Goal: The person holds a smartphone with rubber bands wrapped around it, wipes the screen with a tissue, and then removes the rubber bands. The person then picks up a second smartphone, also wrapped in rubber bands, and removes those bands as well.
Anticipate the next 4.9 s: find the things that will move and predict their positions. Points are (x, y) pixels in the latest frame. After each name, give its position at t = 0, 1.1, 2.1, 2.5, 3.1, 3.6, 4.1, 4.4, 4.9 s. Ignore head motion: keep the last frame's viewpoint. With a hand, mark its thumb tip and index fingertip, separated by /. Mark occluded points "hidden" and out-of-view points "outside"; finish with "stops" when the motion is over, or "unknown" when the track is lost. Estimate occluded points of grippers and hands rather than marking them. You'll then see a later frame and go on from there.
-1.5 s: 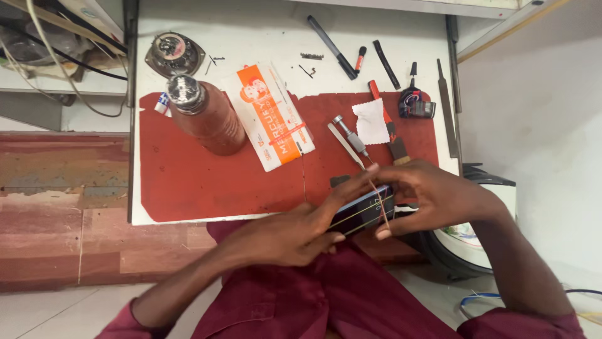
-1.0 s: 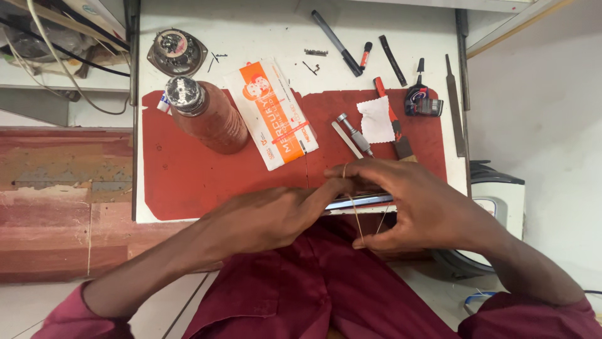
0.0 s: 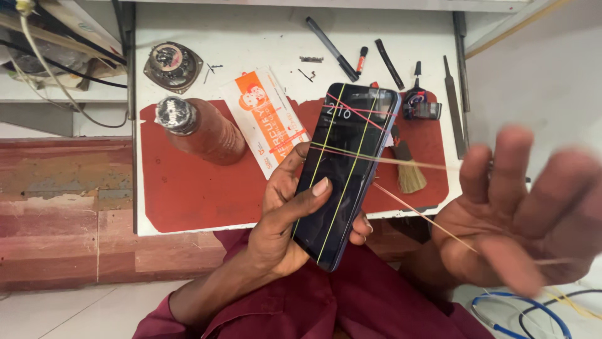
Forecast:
blue smartphone: (344, 175) (339, 218) (325, 169) (328, 168) (329, 169) (329, 169) (333, 172) (337, 173) (331, 174)
tan rubber band: (414, 184) (345, 218) (327, 160) (330, 159) (331, 161) (327, 162) (331, 163) (336, 165) (327, 165)
left hand: (323, 181)/(331, 148) (328, 238)/(341, 206) (288, 148)/(310, 149) (294, 141)/(300, 144) (294, 146)/(298, 152) (291, 150)/(295, 133) (302, 153)/(305, 136) (307, 151)/(310, 135) (296, 147)/(305, 135)
right hand: (521, 259)/outside (373, 245)/(349, 208) (357, 176)/(369, 116) (359, 175)/(373, 116) (356, 185)/(374, 119) (358, 184)/(371, 113) (358, 183)/(378, 112) (361, 183)/(380, 113) (354, 189)/(381, 120)

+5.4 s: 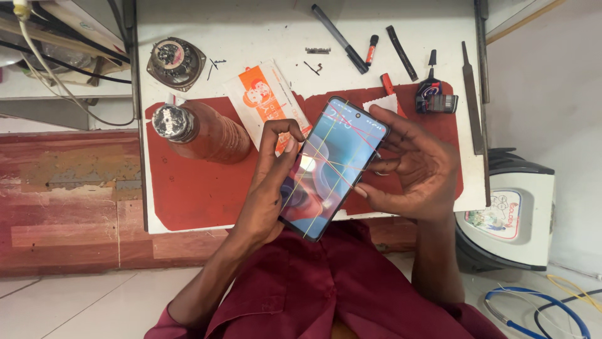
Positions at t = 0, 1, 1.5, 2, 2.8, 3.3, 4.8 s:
blue smartphone: (332, 168) (325, 165) (322, 169) (327, 169) (330, 151) (329, 130) (352, 108)
tan rubber band: (329, 160) (321, 161) (318, 156) (326, 153) (328, 158) (330, 135) (350, 99)
left hand: (292, 144)/(296, 138) (281, 146)/(290, 142) (281, 140)/(287, 144) (322, 191)/(314, 137) (281, 140)/(357, 153) (293, 124)/(359, 142) (282, 122)/(311, 78)
right hand: (360, 182)/(381, 110) (346, 179)/(370, 109) (363, 160)/(370, 107) (350, 155)/(364, 91) (347, 141)/(381, 79) (360, 156)/(410, 77) (392, 138)/(373, 110)

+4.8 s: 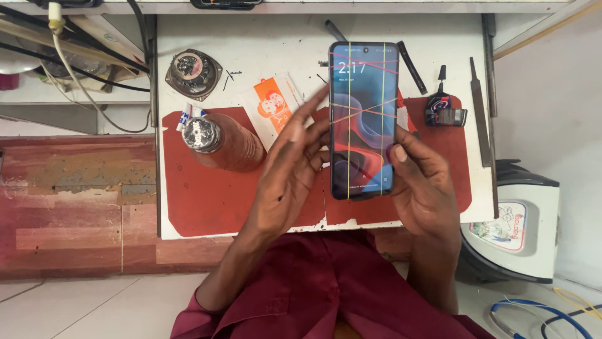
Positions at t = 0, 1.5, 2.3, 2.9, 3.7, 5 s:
blue smartphone: (363, 120) (318, 132) (305, 109) (324, 109) (309, 99) (305, 101)
white tissue: (403, 119) (384, 159) (314, 189) (329, 186) (335, 191) (334, 183)
tan rubber band: (362, 112) (318, 123) (305, 101) (324, 103) (311, 101) (306, 99)
left hand: (298, 132)/(325, 91) (296, 139)/(316, 109) (331, 153)/(326, 120) (334, 161)/(320, 102) (335, 134)/(297, 84) (318, 128)/(292, 86)
right hand: (401, 149)/(382, 122) (395, 146)/(399, 136) (322, 193)/(319, 178) (339, 184)/(341, 172) (324, 187)/(329, 173) (318, 178)/(325, 171)

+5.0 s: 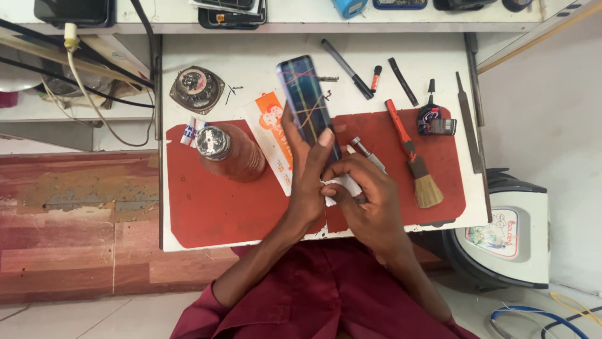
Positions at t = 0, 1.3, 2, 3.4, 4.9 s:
blue smartphone: (309, 113) (295, 232) (301, 177) (329, 110) (348, 183)
white tissue: (340, 189) hidden hidden (368, 120) (368, 120)
orange and white Mercury packet: (274, 135) (314, 126) (333, 177) stops
tan rubber band: (310, 111) (288, 233) (305, 176) hidden hidden
left hand: (324, 137)/(296, 100) (283, 268)/(309, 223) (275, 184)/(287, 141) (347, 141)/(344, 106) (362, 217)/(350, 144)
right hand: (323, 186)/(330, 179) (334, 126)/(342, 113) (284, 107)/(289, 100) (416, 195)/(414, 115) (467, 271)/(425, 265)

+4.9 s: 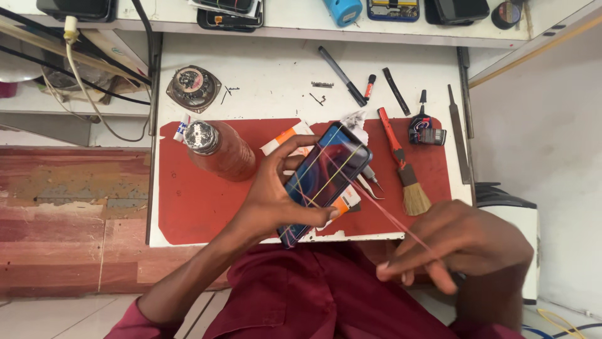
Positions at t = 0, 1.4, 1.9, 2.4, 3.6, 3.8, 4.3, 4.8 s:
blue smartphone: (323, 181) (297, 154) (276, 151) (273, 179) stops
green-edged smartphone with printed screen cover: outside outside outside hidden (341, 155) (335, 155) (327, 154) (316, 153)
yellow rubber band: hidden hidden hidden hidden (337, 165) (332, 161) (327, 140) (324, 140)
white paper card: outside outside outside outside (271, 16) stops
left hand: (336, 216)/(329, 143) (321, 191)/(296, 125) (313, 181)/(302, 128) (324, 167)/(318, 130) (312, 148)/(330, 123) (312, 132)/(346, 122) (293, 131)/(345, 127) (299, 130)/(329, 125)

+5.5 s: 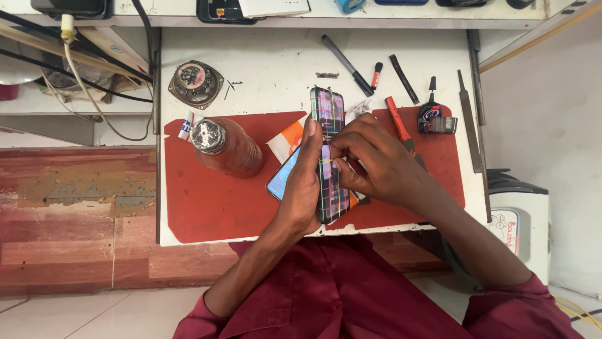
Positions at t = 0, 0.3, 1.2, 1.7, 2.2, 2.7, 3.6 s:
green-edged smartphone with printed screen cover: (331, 155) (330, 154) (322, 142) (323, 131) (332, 139) (343, 143) (352, 163)
yellow rubber band: (331, 139) (330, 139) (336, 166) (329, 175) (371, 192) (381, 189) (395, 123)
left hand: (328, 153)/(319, 115) (308, 129)/(337, 119) (315, 126)/(313, 96) (302, 117)/(330, 101) (288, 104)/(361, 103) (293, 121)/(352, 100) (332, 145)/(349, 121)
right hand: (332, 164)/(336, 151) (331, 162)/(336, 148) (348, 174)/(343, 167) (323, 206)/(339, 181) (351, 225)/(380, 227) (394, 192)/(404, 198) (375, 133)/(385, 125)

